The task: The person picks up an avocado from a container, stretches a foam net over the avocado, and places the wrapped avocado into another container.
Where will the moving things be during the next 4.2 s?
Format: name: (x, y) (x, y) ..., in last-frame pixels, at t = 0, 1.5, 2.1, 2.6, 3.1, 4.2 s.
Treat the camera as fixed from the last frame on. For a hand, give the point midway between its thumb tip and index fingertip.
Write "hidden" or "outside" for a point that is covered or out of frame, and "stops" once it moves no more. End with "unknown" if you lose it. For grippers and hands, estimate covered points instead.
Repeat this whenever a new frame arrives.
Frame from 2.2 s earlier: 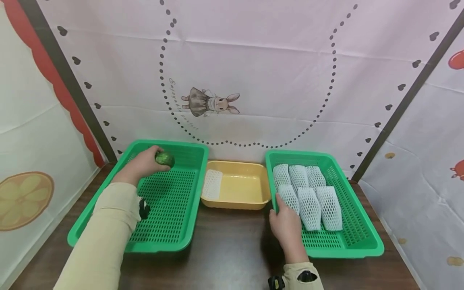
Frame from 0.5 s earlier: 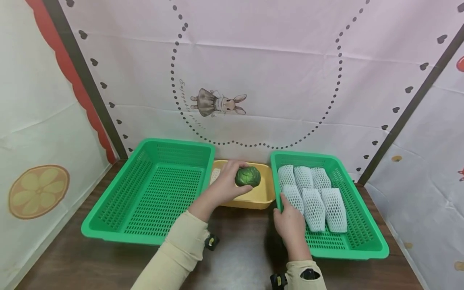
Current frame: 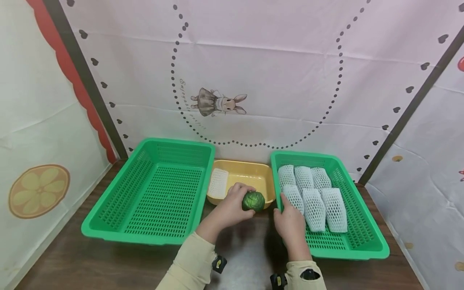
green avocado: (253, 201) (244, 229) (244, 230) (241, 232) stops
left hand: (246, 200) (236, 229) (237, 228) (219, 204) (193, 201) (195, 202)
right hand: (270, 199) (269, 200) (270, 200) (270, 201) (256, 179) (214, 181)

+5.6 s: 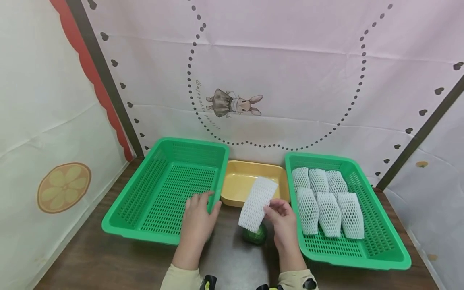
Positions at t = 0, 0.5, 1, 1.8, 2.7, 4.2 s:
green avocado: (254, 234) (254, 234) (254, 234) (254, 234) (255, 232) (278, 200)
white foam net: (257, 205) (256, 205) (257, 205) (249, 208) (234, 210) (248, 218)
left hand: (209, 196) (241, 197) (232, 197) (224, 200) (224, 198) (245, 215)
right hand: (258, 203) (254, 201) (269, 198) (259, 201) (247, 223) (276, 196)

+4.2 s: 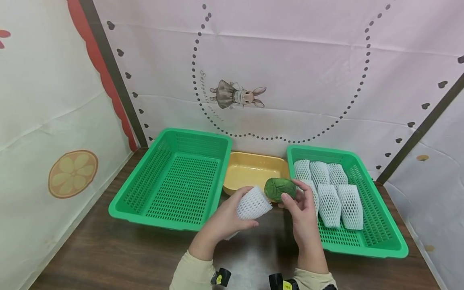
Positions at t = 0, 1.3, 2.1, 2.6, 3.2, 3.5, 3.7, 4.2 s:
green avocado: (280, 189) (268, 201) hidden hidden (265, 222) (266, 222) (267, 222) (266, 214)
white foam net: (250, 207) (257, 207) (250, 218) (254, 221) (266, 222) (267, 223) (268, 223) (268, 214)
left hand: (247, 204) (254, 205) (260, 214) (267, 218) (247, 221) (250, 220) (250, 220) (248, 215)
right hand: (278, 186) (264, 199) (260, 214) (261, 216) (265, 218) (264, 220) (265, 221) (281, 205)

